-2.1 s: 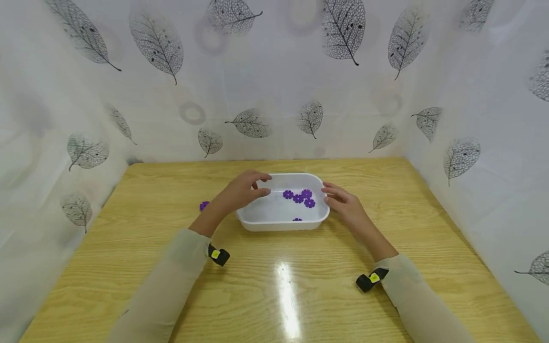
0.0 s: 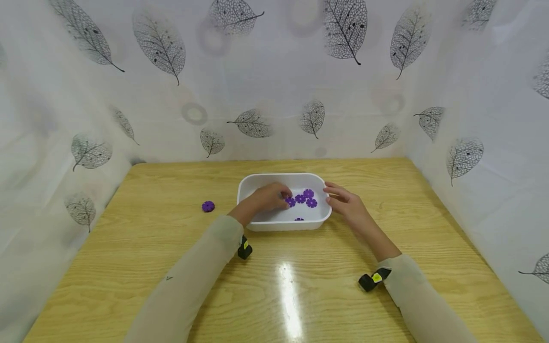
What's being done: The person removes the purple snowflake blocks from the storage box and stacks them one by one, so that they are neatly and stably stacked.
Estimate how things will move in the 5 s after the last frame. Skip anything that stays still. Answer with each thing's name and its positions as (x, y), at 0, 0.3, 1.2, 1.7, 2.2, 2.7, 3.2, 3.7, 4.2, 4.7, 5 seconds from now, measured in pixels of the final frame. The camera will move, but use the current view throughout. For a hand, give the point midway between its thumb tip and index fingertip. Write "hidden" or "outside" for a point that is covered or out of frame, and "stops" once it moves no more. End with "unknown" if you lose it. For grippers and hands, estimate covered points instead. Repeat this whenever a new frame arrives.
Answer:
purple snowflake block: (291, 202) (292, 202) (292, 204) (293, 198) (285, 188) (263, 191) (237, 194) (213, 197) (205, 203) stops
left hand: (290, 202) (291, 203) (293, 206) (293, 200) (286, 191) (263, 194) (237, 196) (213, 198) (203, 201) stops

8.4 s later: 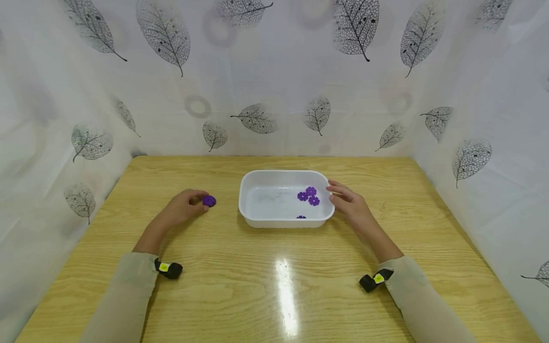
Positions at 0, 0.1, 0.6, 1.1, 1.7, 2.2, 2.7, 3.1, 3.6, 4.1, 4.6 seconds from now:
left hand: (208, 201) (208, 201) (206, 200) (207, 201) (205, 193) (232, 179) (269, 180) (294, 185) (305, 192) (305, 198) (305, 201)

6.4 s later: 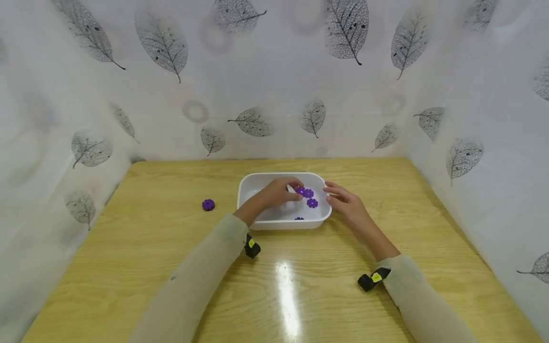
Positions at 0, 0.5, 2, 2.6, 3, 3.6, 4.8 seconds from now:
purple snowflake block: (300, 190) (293, 184) (223, 186) (206, 197) (207, 201) (207, 202) hidden
left hand: (303, 193) (294, 185) (224, 187) (205, 198) (207, 202) (208, 203) unknown

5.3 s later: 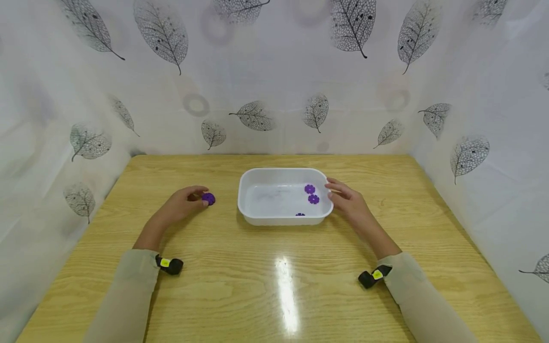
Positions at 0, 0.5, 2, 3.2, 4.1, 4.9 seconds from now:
left hand: (206, 197) (205, 199) (274, 184) (314, 201) (313, 201) (313, 196)

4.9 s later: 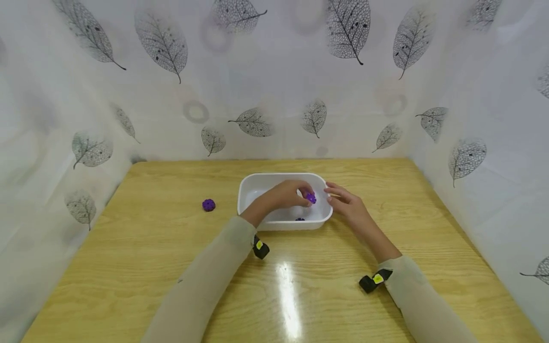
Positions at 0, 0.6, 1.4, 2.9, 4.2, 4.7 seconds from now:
purple snowflake block: (311, 198) (260, 188) (208, 192) (207, 203) stops
left hand: (312, 200) (261, 191) (208, 193) (206, 204) (245, 174) (287, 178)

